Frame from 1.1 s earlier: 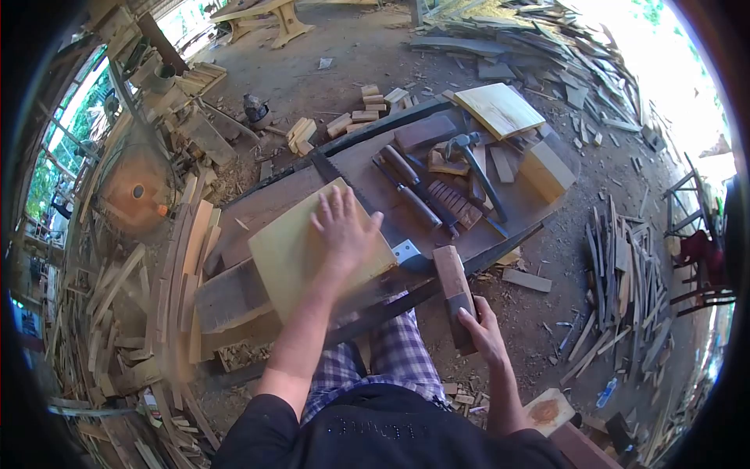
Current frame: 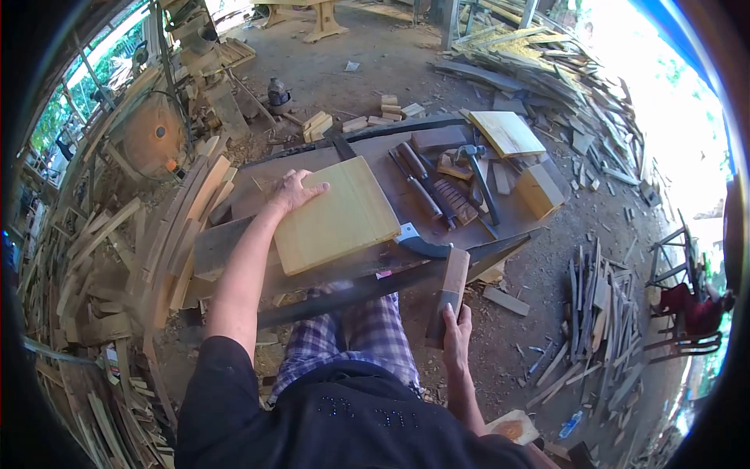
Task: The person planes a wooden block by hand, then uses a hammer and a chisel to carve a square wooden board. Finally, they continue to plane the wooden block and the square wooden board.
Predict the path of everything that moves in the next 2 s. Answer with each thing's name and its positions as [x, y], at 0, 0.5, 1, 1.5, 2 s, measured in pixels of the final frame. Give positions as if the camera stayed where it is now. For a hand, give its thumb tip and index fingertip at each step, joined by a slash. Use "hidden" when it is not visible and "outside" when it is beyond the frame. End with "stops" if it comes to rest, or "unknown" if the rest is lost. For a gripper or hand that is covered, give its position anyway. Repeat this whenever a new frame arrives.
square yellowish wooden board: [336, 216] [331, 217] [326, 216] [326, 214] [317, 210]
wooden sanding block with dark sandpaper: [448, 295] [427, 279] [414, 223] [316, 207] [312, 218]
left hand: [328, 189]/[308, 172] [296, 210]/[280, 200] [300, 234]/[279, 225] [297, 214]/[275, 197] [298, 213]/[275, 198]
right hand: [449, 306]/[450, 305] [427, 289]/[430, 287] [408, 248]/[425, 236] [324, 228]/[320, 195] [319, 246]/[311, 210]

